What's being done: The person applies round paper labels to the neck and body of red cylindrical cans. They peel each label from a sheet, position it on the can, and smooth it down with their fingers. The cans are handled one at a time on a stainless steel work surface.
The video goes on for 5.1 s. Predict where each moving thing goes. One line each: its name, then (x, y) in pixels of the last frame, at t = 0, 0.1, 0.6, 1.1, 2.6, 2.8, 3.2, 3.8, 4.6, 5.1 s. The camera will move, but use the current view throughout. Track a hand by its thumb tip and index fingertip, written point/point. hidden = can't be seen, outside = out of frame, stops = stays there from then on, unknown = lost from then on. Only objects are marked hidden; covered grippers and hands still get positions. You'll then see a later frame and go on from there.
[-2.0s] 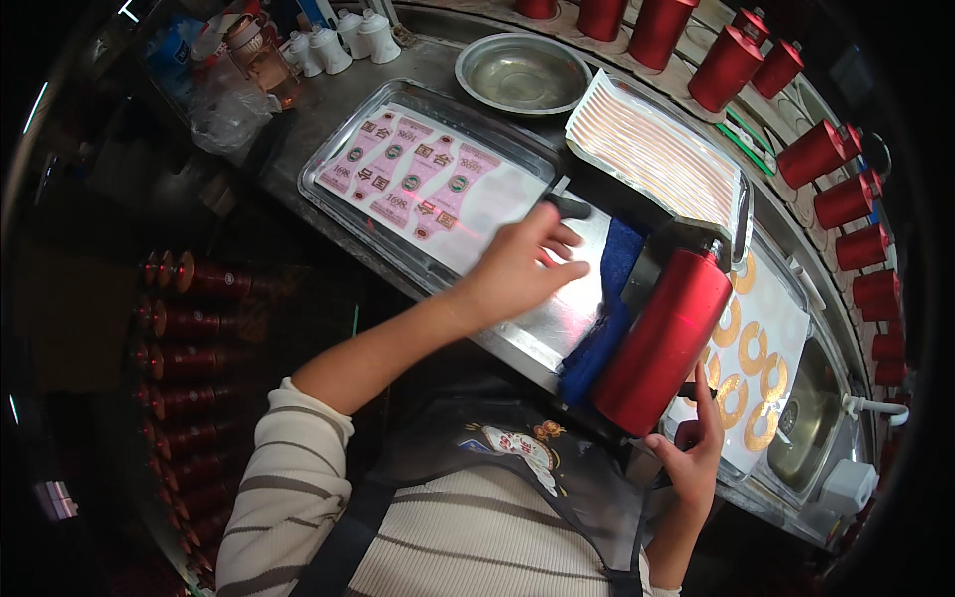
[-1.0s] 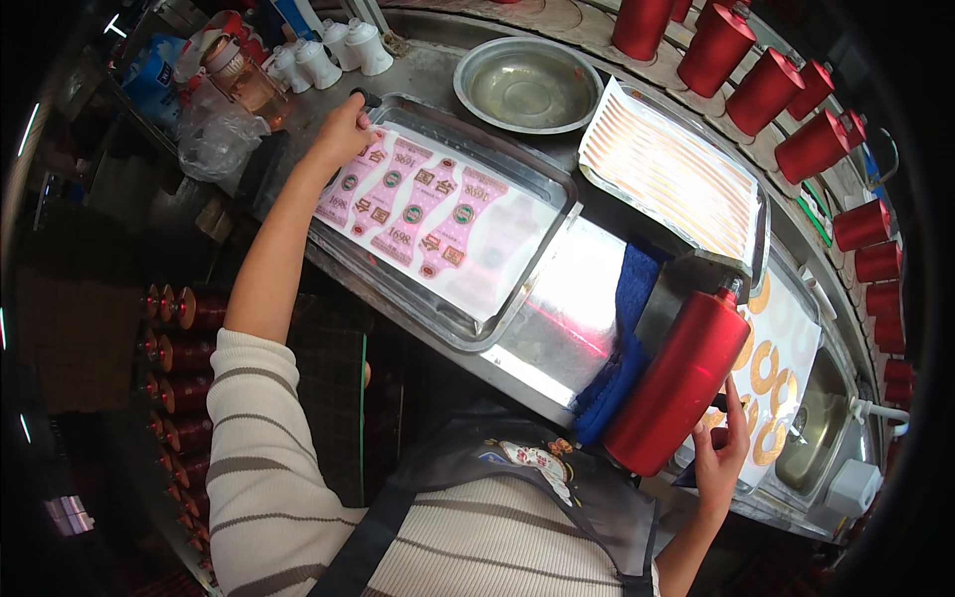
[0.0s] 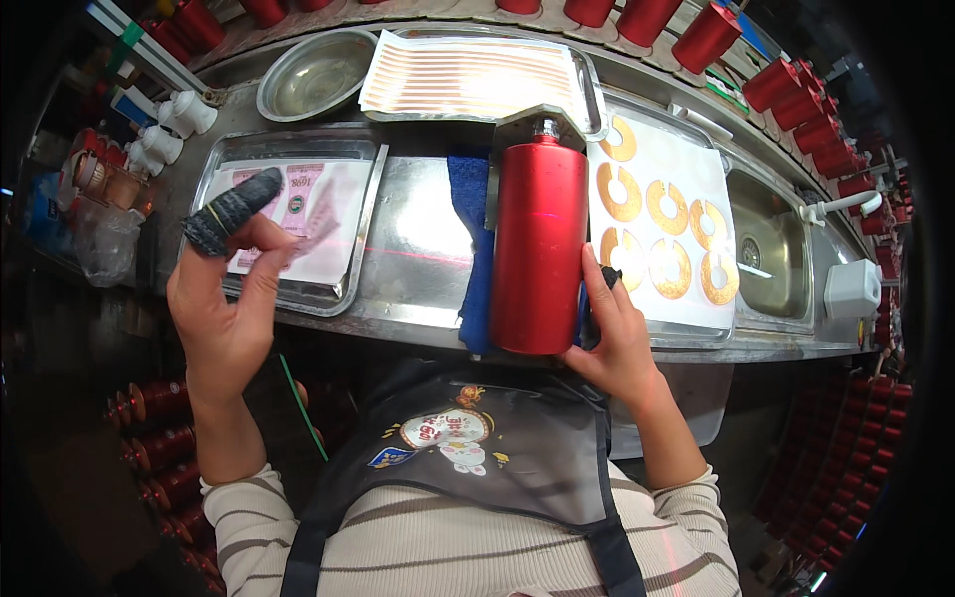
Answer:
red cylindrical bottle: (539, 246) (538, 246) (532, 250) (534, 258) (543, 265) (537, 260) (530, 245) (535, 250) stops
pink label with gold lettering: (310, 236) (405, 270) (571, 257) (553, 249) (311, 68) (353, 49) (491, 216) (544, 242) (544, 254) (544, 257)
left hand: (274, 246)/(261, 188) (324, 269)/(304, 194) (547, 171)/(557, 113) (548, 161)/(560, 110) (298, 49)/(288, 50) (289, 59)/(282, 47) (400, 174)/(384, 79) (549, 154)/(552, 116) (531, 320)/(520, 216) (534, 323)/(528, 213)
right hand: (553, 345)/(585, 244) (555, 336)/(584, 242) (588, 304)/(609, 233) (536, 308)/(584, 218) (602, 321)/(614, 253) (552, 382)/(586, 263) (554, 351)/(575, 244) (539, 319)/(552, 242) (548, 331)/(557, 242) (543, 311)/(559, 218)

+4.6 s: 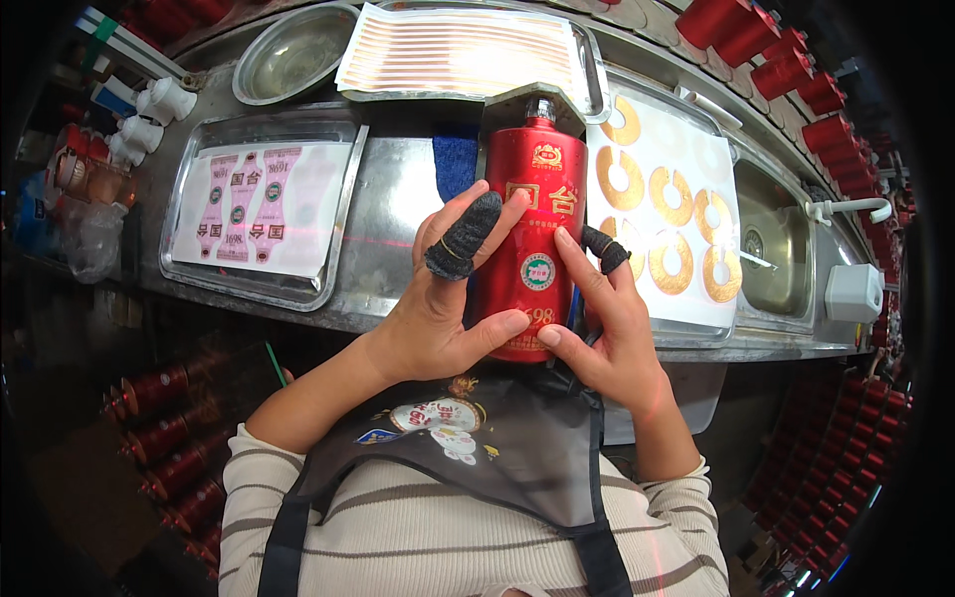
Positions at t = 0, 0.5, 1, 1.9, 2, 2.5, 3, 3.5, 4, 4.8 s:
left hand: (523, 320)/(512, 208) (526, 324)/(521, 205) (524, 334)/(527, 215) (517, 328)/(493, 196) (520, 327)/(504, 198) (510, 310)/(498, 188) (517, 312)/(511, 193) (510, 321)/(498, 191) (516, 319)/(509, 193) (514, 332)/(517, 209)
right hand: (541, 333)/(554, 236) (536, 311)/(557, 209) (534, 305)/(545, 209) (548, 297)/(576, 186) (545, 297)/(572, 185) (548, 291)/(574, 183) (542, 297)/(564, 191) (547, 299)/(577, 184) (538, 284)/(559, 181) (534, 290)/(549, 191)

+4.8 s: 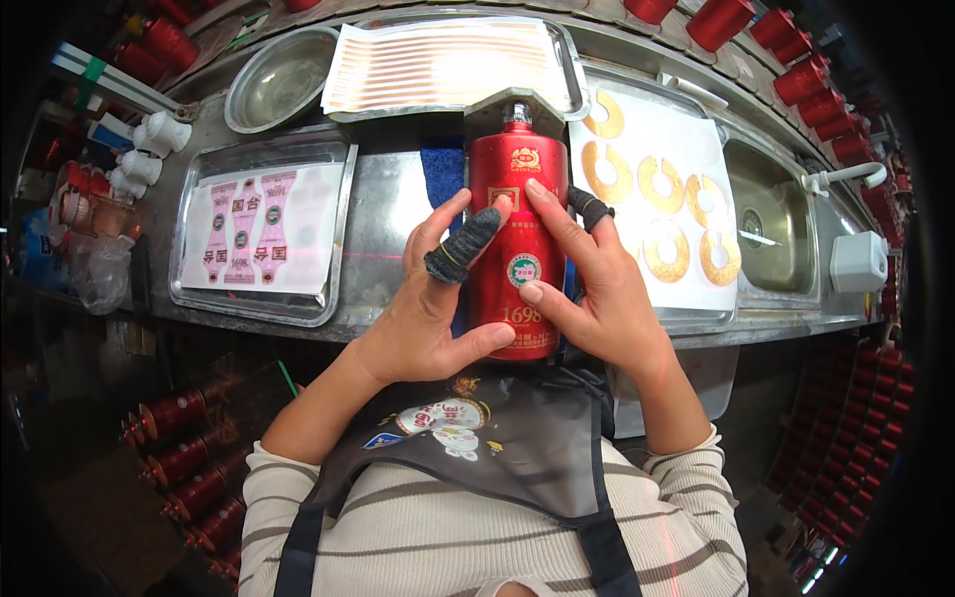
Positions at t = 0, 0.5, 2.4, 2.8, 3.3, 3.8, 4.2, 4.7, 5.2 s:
dark blue squeegee card: hidden hidden hidden hidden hidden hidden (629, 266) (565, 281) (562, 135)
right hand: (525, 290)/(530, 192) (528, 295)/(534, 188) (549, 312)/(569, 200) (556, 304)/(576, 195) (525, 293)/(531, 186) (525, 284)/(536, 177) (622, 190)/(609, 157) (558, 267)/(561, 235) (549, 155)/(526, 132)

